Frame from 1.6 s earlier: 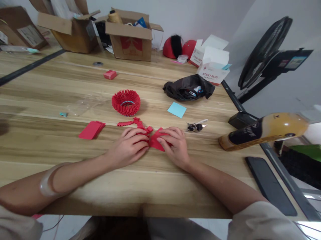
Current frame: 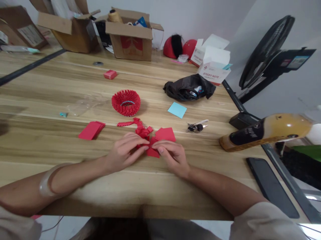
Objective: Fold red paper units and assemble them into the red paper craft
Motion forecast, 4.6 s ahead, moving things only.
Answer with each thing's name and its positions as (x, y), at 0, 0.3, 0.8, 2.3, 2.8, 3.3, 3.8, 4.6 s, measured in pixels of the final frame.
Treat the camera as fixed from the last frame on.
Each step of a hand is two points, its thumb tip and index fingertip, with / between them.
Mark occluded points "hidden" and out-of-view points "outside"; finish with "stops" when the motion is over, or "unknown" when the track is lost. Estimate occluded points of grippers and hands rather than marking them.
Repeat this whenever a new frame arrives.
red paper piece: (152, 149) (148, 149) (151, 148) (150, 149) (149, 149) (149, 147) (147, 149) (146, 148)
right hand: (158, 149)/(150, 151) (150, 155)/(150, 149) (152, 146)/(153, 147) (153, 145)/(153, 147) (154, 144)/(153, 150) (149, 151)/(150, 156) (153, 148)/(151, 153) (151, 155)/(148, 155)

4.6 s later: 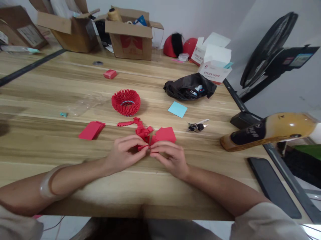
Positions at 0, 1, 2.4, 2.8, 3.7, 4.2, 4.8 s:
red paper piece: (146, 148) (150, 147) (150, 147) (150, 147) (139, 142) hidden hidden
red paper piece: hidden hidden hidden hidden (159, 141) (151, 146) (153, 148)
left hand: (148, 147)/(148, 149) (150, 149)/(151, 148) (147, 150)/(147, 154) (147, 150)/(144, 155) (145, 146)/(145, 142) (147, 145)/(147, 145) (149, 149)/(149, 145)
right hand: (151, 155)/(149, 155) (152, 150)/(155, 148) (154, 149)/(155, 149) (153, 149)/(154, 150) (162, 143)/(159, 144) (156, 150)/(153, 152) (153, 148)/(156, 146)

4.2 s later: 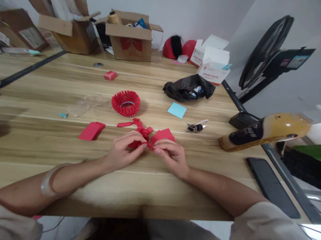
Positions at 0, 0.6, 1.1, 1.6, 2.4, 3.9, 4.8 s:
right hand: (155, 150)/(152, 152) (153, 148)/(156, 147) (152, 147)/(153, 149) (153, 146)/(154, 149) (152, 146)/(156, 151) (154, 144)/(151, 147) (155, 144)/(154, 149)

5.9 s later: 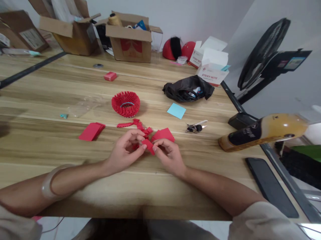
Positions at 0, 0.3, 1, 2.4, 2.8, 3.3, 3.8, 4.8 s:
left hand: (146, 146)/(145, 138) (148, 150)/(150, 150) (147, 148)/(148, 146) (148, 149)/(150, 147) (148, 147)/(151, 147) (148, 148)/(149, 143) stops

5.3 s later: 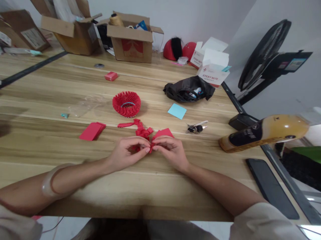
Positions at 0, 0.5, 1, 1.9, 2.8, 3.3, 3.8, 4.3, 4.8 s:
red paper piece: (151, 147) (152, 146) (150, 150) (149, 152) (151, 146) (151, 146) (152, 146) (149, 139) hidden
left hand: (148, 149)/(151, 150) (147, 147)/(149, 148) (148, 149)/(148, 153) (149, 151)/(150, 152) (150, 148)/(150, 149) (149, 148)/(150, 150) (149, 149)/(151, 150) (145, 145)/(148, 144) (148, 149)/(153, 143)
right hand: (153, 149)/(152, 145) (153, 150)/(150, 144) (153, 150)/(150, 151) (150, 153)/(152, 149) (154, 148)/(154, 147) (154, 147)/(153, 148) (155, 147)/(154, 149) (156, 144)/(154, 142) (161, 144)/(153, 143)

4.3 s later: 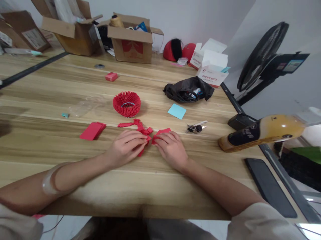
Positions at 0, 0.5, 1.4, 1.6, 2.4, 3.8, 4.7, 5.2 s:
red paper piece: (161, 135) (160, 141) (158, 137) (155, 138) (158, 149) (154, 147) stops
left hand: (145, 144)/(148, 143) (148, 149)/(152, 143) (148, 147)/(153, 143) (150, 147)/(156, 137) (153, 156)/(159, 138) (145, 151)/(151, 148) (145, 149)/(149, 149) (150, 150)/(151, 149)
right hand: (156, 144)/(154, 142) (160, 143)/(153, 143) (157, 145)/(153, 145) (157, 145)/(153, 145) (159, 144)/(157, 142) (161, 152)/(153, 146) (152, 151)/(150, 147) (153, 149)/(152, 145)

